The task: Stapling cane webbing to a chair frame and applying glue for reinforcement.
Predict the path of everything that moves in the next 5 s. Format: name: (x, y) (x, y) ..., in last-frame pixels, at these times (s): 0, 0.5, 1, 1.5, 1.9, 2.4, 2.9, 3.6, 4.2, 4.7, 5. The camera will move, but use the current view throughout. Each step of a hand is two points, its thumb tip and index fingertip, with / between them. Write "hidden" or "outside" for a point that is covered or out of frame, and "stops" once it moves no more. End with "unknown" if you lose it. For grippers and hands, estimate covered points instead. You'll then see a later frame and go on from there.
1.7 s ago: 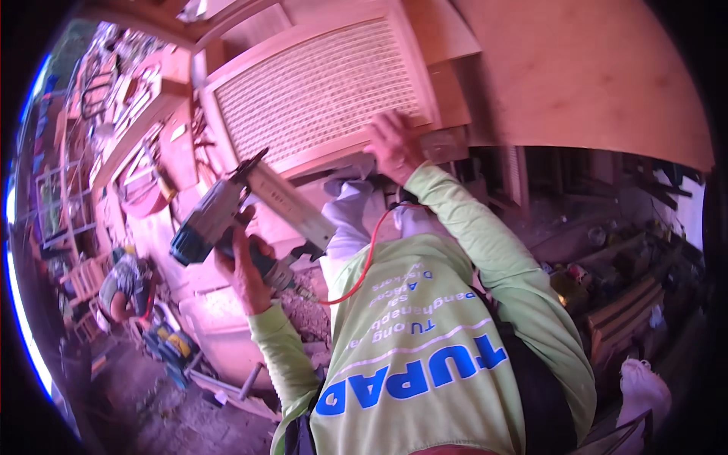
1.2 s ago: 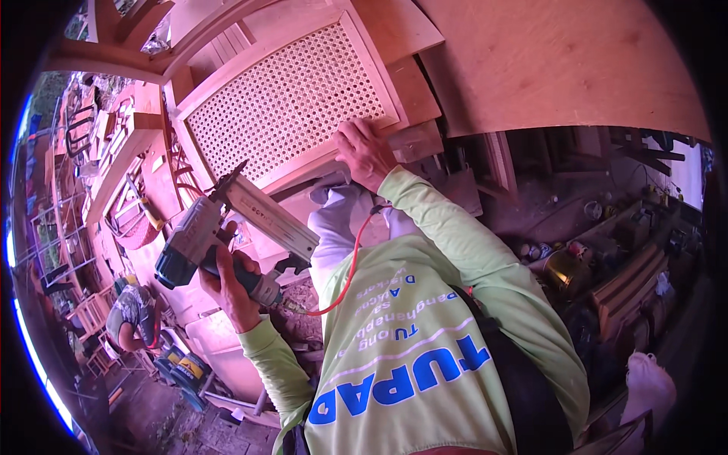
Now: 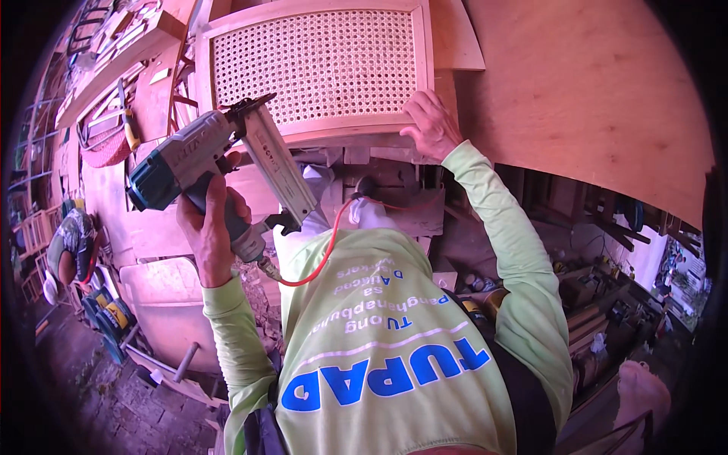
teal and silver pneumatic nail gun: (202, 148) (204, 153) (198, 133) (237, 64) (254, 47) (263, 44) stops
left hand: (216, 176)/(216, 163) (218, 181)/(219, 168) (205, 168)/(206, 152) (222, 88)/(237, 81) (237, 62)/(249, 66) (260, 76)/(249, 64) (374, 134)/(376, 107) (366, 132)/(375, 110) (379, 133)/(381, 109) stops
right hand: (405, 129)/(407, 111) (406, 129)/(407, 111) (387, 133)/(390, 140) (363, 112)/(362, 116) (379, 136)/(389, 143) (354, 142)/(361, 118) (389, 144)/(393, 117) (382, 138)/(383, 112) (413, 135)/(420, 108) (413, 135)/(412, 117) (415, 132)/(413, 114)

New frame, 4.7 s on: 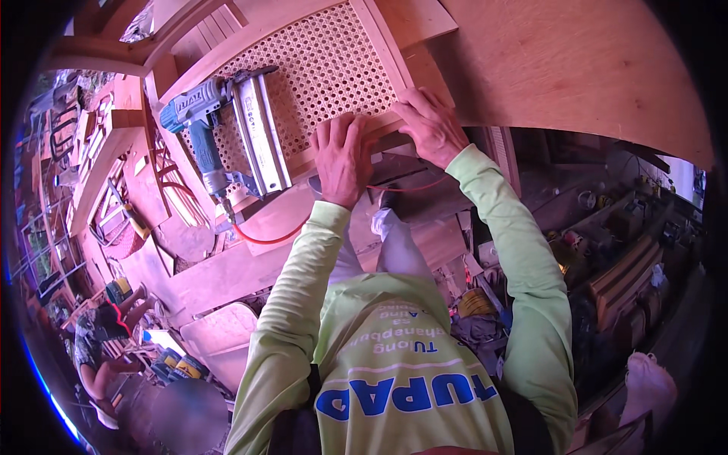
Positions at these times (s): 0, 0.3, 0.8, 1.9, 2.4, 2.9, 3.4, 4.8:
left hand: (372, 141)/(364, 118) (372, 136)/(365, 112) (285, 47)/(269, 23) (276, 44)/(266, 18) (239, 68)/(225, 51) (238, 69)/(226, 52) (242, 67)/(225, 52) (222, 135)/(208, 135)
right hand: (406, 128)/(396, 110) (406, 124)/(397, 106) (351, 27)/outside (332, 23)/outside (302, 34)/(289, 8) (303, 31)/(290, 5) stops

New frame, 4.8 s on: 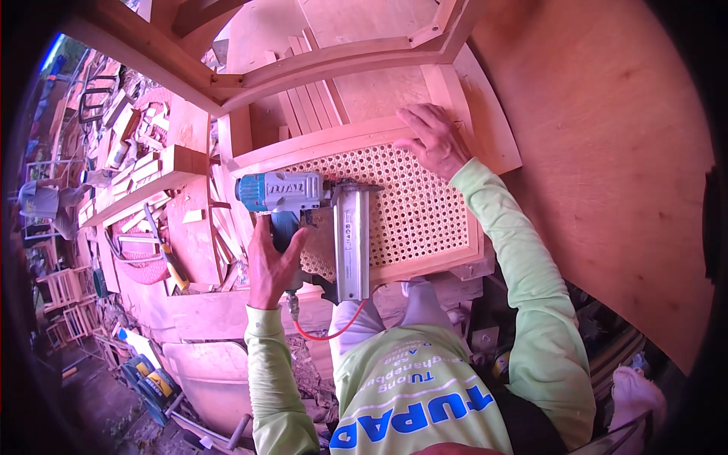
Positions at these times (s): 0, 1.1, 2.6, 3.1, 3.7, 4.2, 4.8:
teal and silver pneumatic nail gun: (305, 193) (294, 232) (307, 227) (311, 225) (318, 222) (321, 220) (321, 283)
left hand: (302, 230)/(283, 220) (306, 270)/(299, 254) (324, 265)/(321, 253) (327, 257)/(325, 246) (329, 255)/(323, 241) (333, 254)/(324, 241) (339, 316)/(337, 299)
right hand: (394, 144)/(399, 112) (390, 143)/(389, 124) (413, 144)/(401, 139) (413, 142)/(402, 116) (280, 179)/(261, 144) (277, 172)/(253, 148) (269, 228)/(242, 221)

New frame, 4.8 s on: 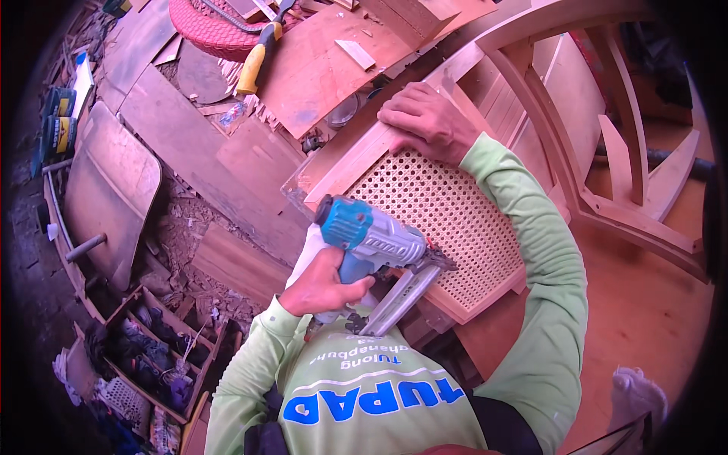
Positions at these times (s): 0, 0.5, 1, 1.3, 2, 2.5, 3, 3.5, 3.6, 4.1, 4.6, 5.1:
teal and silver pneumatic nail gun: (389, 247) (375, 245) (327, 252) (288, 261) (195, 260) (201, 254) (230, 270) (253, 250) (258, 253) (255, 252) (269, 249) (279, 248)
left hand: (370, 284)/(372, 265) (357, 287)/(363, 270) (326, 290)/(328, 265) (290, 299)/(286, 268) (220, 286)/(222, 270) (218, 288)/(219, 265) (244, 305)/(240, 278) (266, 295)/(266, 259) (269, 299)/(267, 261) (266, 296)/(261, 258) (275, 298)/(270, 257) (286, 293)/(282, 256)
right hand: (393, 153)/(382, 117) (392, 149)/(381, 114) (361, 186)/(348, 151) (361, 185)/(348, 153) (364, 240)/(379, 232) (401, 270)/(421, 263) (420, 296)/(438, 291) (425, 289)/(446, 284) (419, 288)/(440, 283) (413, 282)/(433, 278) (418, 287)/(437, 285) (477, 272)/(494, 274)

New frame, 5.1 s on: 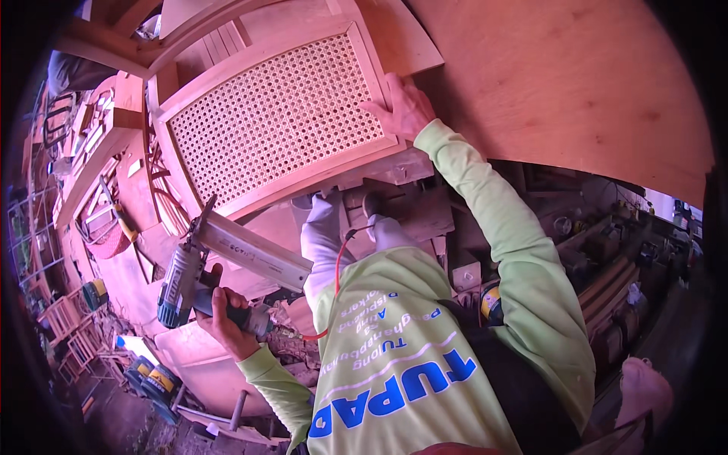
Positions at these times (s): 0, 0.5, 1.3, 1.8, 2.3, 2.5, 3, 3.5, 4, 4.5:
teal and silver pneumatic nail gun: (189, 271) (190, 264) (189, 266) (191, 276) (192, 273) (190, 276) (182, 263) (182, 252) (181, 260) (177, 276)
left hand: (218, 288)/(209, 272) (220, 283)/(215, 265) (220, 284)/(210, 268) (223, 289)/(214, 275) (224, 288)/(216, 274) (223, 289)/(215, 277) (217, 281)/(210, 270) (216, 272)/(209, 261) (216, 276)/(208, 264) (213, 284)/(208, 269)
right hand: (367, 106)/(385, 87) (371, 104)/(388, 78) (374, 163)/(373, 141) (344, 182)/(335, 156) (338, 121)/(338, 103) (336, 52)/(333, 25) (322, 52)/(316, 26) (281, 69)/(281, 40) (253, 83)/(254, 51) (236, 83)/(239, 60)

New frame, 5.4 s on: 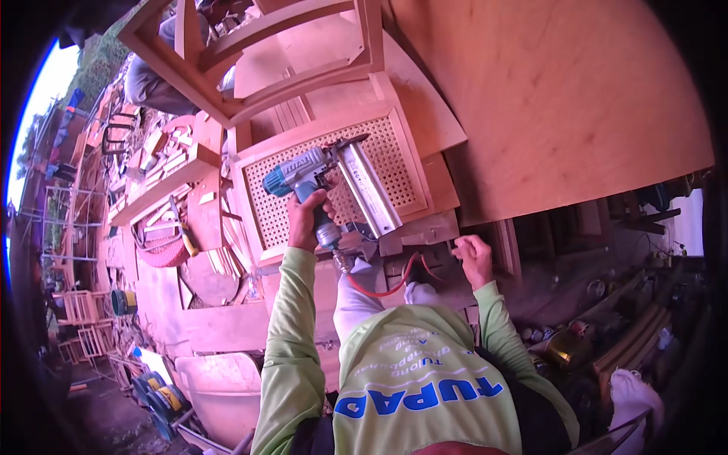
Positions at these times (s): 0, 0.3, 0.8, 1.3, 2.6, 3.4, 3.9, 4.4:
left hand: (323, 192)/(326, 186) (322, 190)/(322, 188) (315, 191)/(309, 204) (278, 202)/(282, 205) (337, 134)/(330, 135) (346, 139)/(333, 134) (347, 140)/(336, 135) (323, 126)/(305, 99)
right hand: (459, 241)/(457, 242) (459, 250)/(456, 251) (441, 209)/(443, 205) (417, 169)/(415, 169) (405, 164)/(412, 170) (408, 165)/(415, 170) (418, 171)/(425, 174) (438, 161)/(443, 161)

